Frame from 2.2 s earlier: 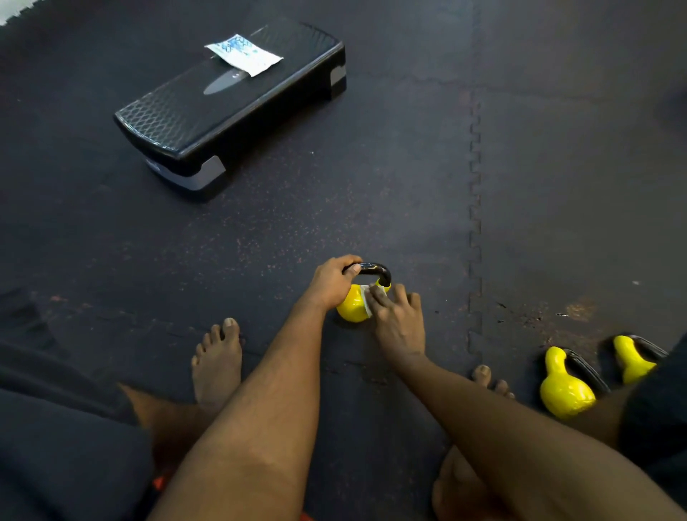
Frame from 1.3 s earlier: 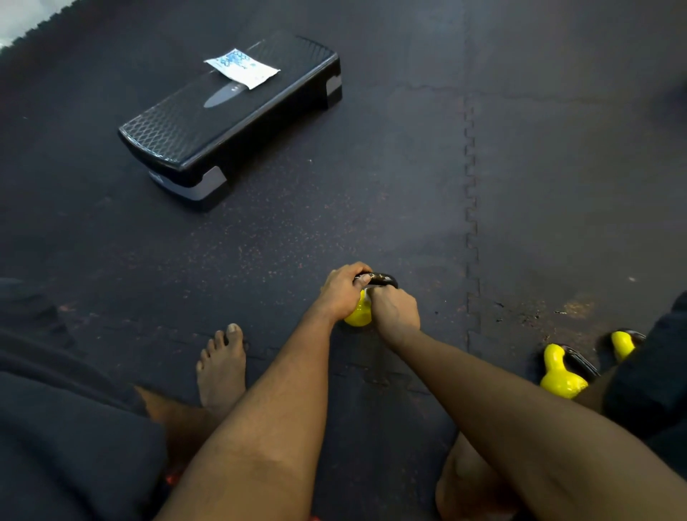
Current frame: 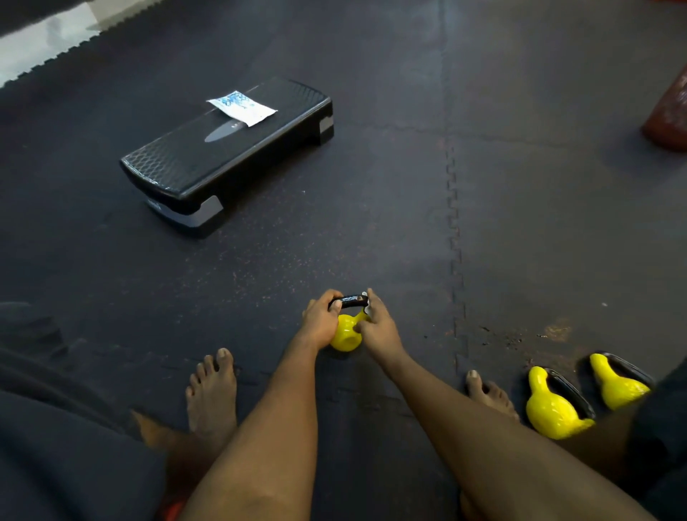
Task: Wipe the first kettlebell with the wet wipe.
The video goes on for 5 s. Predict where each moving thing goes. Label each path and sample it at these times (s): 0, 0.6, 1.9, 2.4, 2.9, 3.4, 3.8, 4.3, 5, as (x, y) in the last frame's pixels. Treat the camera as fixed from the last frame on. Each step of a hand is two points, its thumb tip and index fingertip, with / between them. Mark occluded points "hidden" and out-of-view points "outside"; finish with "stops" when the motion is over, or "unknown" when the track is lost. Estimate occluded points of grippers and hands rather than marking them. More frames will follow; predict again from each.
left hand: (336, 301)/(343, 299) (335, 299)/(342, 300) (347, 303)/(353, 304) (344, 302)/(351, 304) (340, 306)/(345, 307) (344, 296)/(349, 300) (340, 301)/(346, 302) (347, 307)/(352, 309) (350, 302)/(357, 304)
right hand: (358, 327)/(364, 297) (357, 318)/(358, 301) (371, 319)/(367, 312) (363, 323)/(362, 312) (359, 333)/(359, 324) (363, 313)/(373, 294) (365, 312)/(366, 300) (376, 321)/(372, 311) (372, 321)/(372, 307)

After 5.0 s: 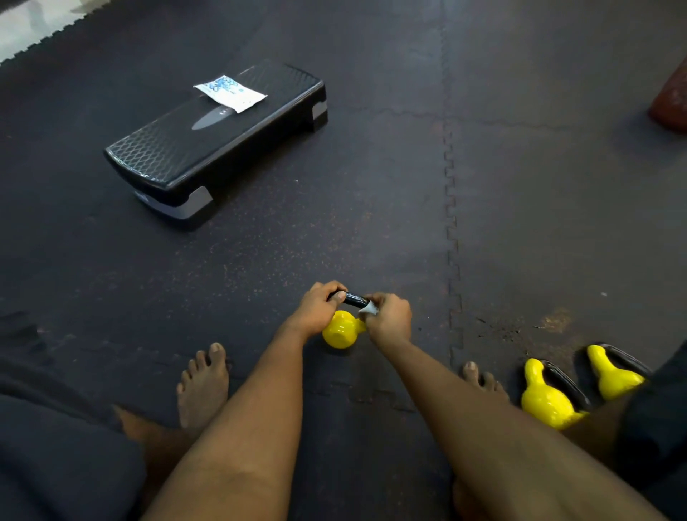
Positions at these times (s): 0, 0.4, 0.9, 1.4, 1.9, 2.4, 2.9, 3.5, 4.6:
yellow kettlebell with black handle: (342, 323) (342, 320) (338, 325) (323, 326) stops
white wet wipe: (369, 308) (366, 316) (371, 332) (376, 306) (344, 287) (338, 305) (344, 322) (343, 301) (333, 292)
left hand: (342, 295)/(349, 296) (337, 289)/(315, 285) (344, 290)/(324, 298) (323, 293)/(319, 297) (306, 296)/(312, 300) (313, 293)/(312, 301) (316, 303)/(318, 309) (315, 289)/(315, 299) (320, 292)/(319, 301)
right hand: (364, 314)/(364, 300) (354, 322)/(356, 307) (361, 334)/(358, 320) (375, 307)/(371, 298) (343, 289)/(338, 281) (337, 307)/(338, 291) (337, 326)/(336, 320) (339, 308)/(344, 298) (348, 301)/(341, 287)

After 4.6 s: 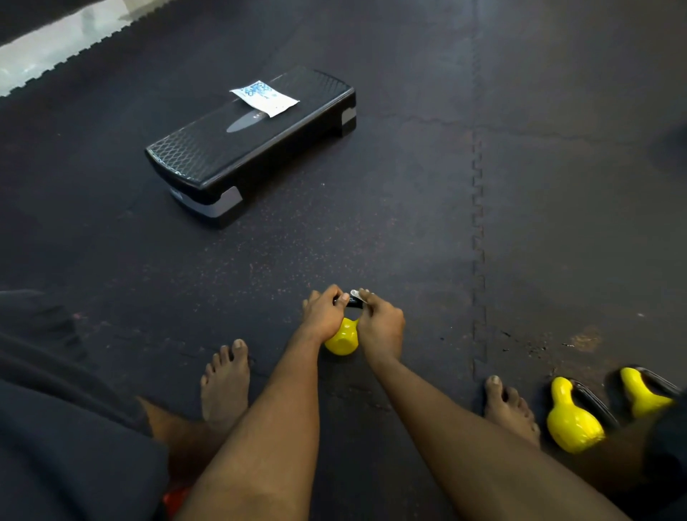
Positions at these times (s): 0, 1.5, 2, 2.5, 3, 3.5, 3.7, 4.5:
white wet wipe: (357, 295) (367, 314) (360, 311) (367, 314) (401, 267) (365, 294) (365, 294) (374, 293)
left hand: (344, 295)/(343, 304) (347, 311)/(339, 314) (346, 306)/(337, 311) (339, 289)/(340, 300) (337, 299)/(340, 303) (342, 308)/(346, 309) stops
right hand: (372, 305)/(366, 291) (372, 315)/(360, 316) (369, 307)/(360, 308) (380, 306)/(381, 311) (394, 264)/(394, 270) (380, 309)/(368, 288) (382, 306)/(373, 287) (385, 303)/(374, 288)

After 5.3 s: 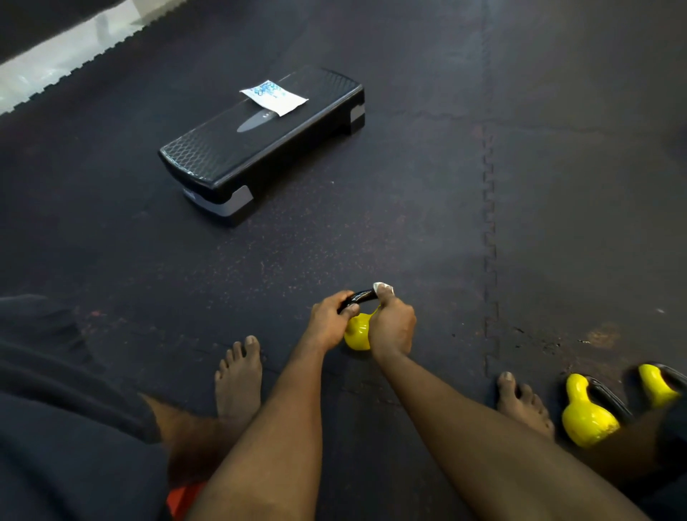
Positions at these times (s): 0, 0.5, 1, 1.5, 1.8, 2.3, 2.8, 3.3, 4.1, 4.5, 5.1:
yellow kettlebell with black handle: (360, 325) (355, 324) (355, 324) (366, 327) (368, 328) (370, 328) (373, 330) (366, 325) (380, 328) (382, 331) (388, 332)
white wet wipe: (383, 288) (372, 286) (374, 285) hidden hidden hidden (383, 291) (375, 299) (396, 295) (401, 293) (404, 294)
left hand: (355, 308)/(354, 296) (352, 309)/(352, 297) (355, 309)/(353, 297) (364, 315)/(362, 304) (368, 317)/(366, 309) (367, 317)/(362, 318) (358, 301)/(361, 313) (358, 300)/(377, 290) (373, 317)/(374, 303) (371, 321)/(373, 316) (376, 322)/(373, 317)
right hand: (379, 292)/(372, 291) (380, 296)/(372, 287) (380, 301)/(371, 284) (383, 291)/(380, 291) (392, 297)/(386, 296) (394, 308)/(383, 293) (397, 305)/(384, 292) (388, 305)/(374, 294) (409, 306)/(396, 293) (406, 308)/(398, 291) (410, 301)/(403, 300)

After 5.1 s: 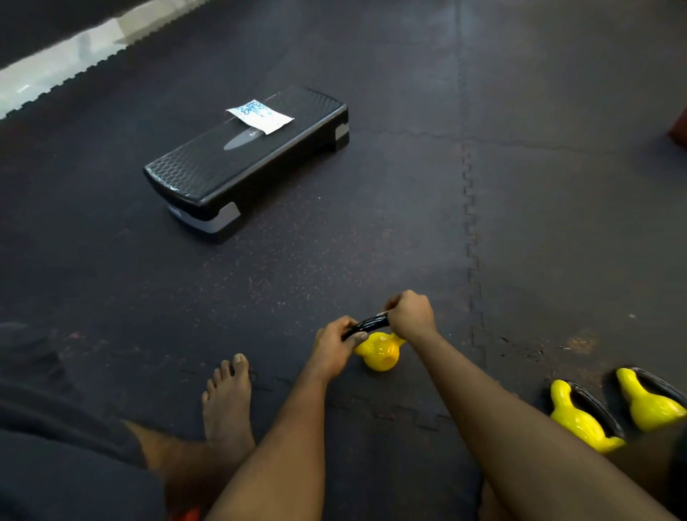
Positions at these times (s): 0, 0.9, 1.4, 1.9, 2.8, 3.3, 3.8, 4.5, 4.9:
yellow kettlebell with black handle: (378, 345) (381, 343) (379, 338) (380, 340) (379, 338) (376, 338) (380, 338) (393, 344) (399, 350)
white wet wipe: (393, 307) (397, 308) (393, 306) (382, 298) (390, 312) (380, 317) (384, 316) (397, 331) (417, 347)
left hand: (366, 336)/(362, 331) (374, 327)/(375, 325) (374, 320)/(372, 329) (376, 322)/(374, 328) (373, 320)/(373, 325) (361, 320)/(361, 324) (365, 322)/(365, 327) (390, 327)/(372, 328) (391, 312)/(397, 306)
right hand: (399, 313)/(392, 313) (408, 323)/(397, 304) (397, 315)/(392, 304) (393, 314)/(380, 300) (400, 308)/(400, 302) (384, 312)/(383, 307) (385, 314)/(386, 306) (389, 311)/(388, 316) (401, 328)/(399, 336)

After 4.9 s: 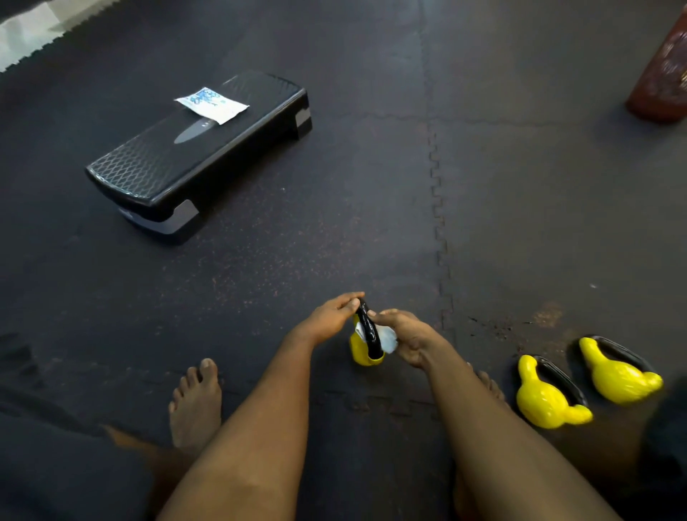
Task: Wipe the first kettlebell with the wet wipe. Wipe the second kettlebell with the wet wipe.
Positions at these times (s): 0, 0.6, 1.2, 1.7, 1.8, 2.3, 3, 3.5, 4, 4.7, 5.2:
yellow kettlebell with black handle: (366, 342) (367, 343) (366, 343) (368, 339) (368, 337) (377, 328) (443, 288) stops
yellow kettlebell with black handle: (547, 395) (547, 395) (547, 395) (547, 395) (547, 395) (547, 395) (547, 395) (538, 387) (539, 392) (367, 306) (311, 332)
white wet wipe: (384, 337) (382, 338) (387, 345) (383, 316) (386, 311) (407, 304) (474, 281) (570, 344) (581, 389) (395, 287) (335, 303)
left hand: (357, 303)/(364, 296) (358, 306)/(364, 303) (355, 306)/(360, 305) (353, 302)/(355, 306) (353, 301)/(351, 307) (359, 301)/(364, 295) (432, 260)/(427, 261) (508, 301)/(497, 307) (539, 361)/(518, 342) (344, 292)/(347, 269) (300, 309)/(299, 303)
right hand: (367, 319)/(365, 327) (369, 337)/(362, 331) (365, 328)/(363, 333) (366, 316)/(369, 317) (373, 309)/(378, 310) (399, 297)/(398, 303) (469, 280)/(471, 275) (583, 350)/(573, 360) (589, 390)/(576, 395) (393, 292)/(391, 295) (335, 302)/(337, 306)

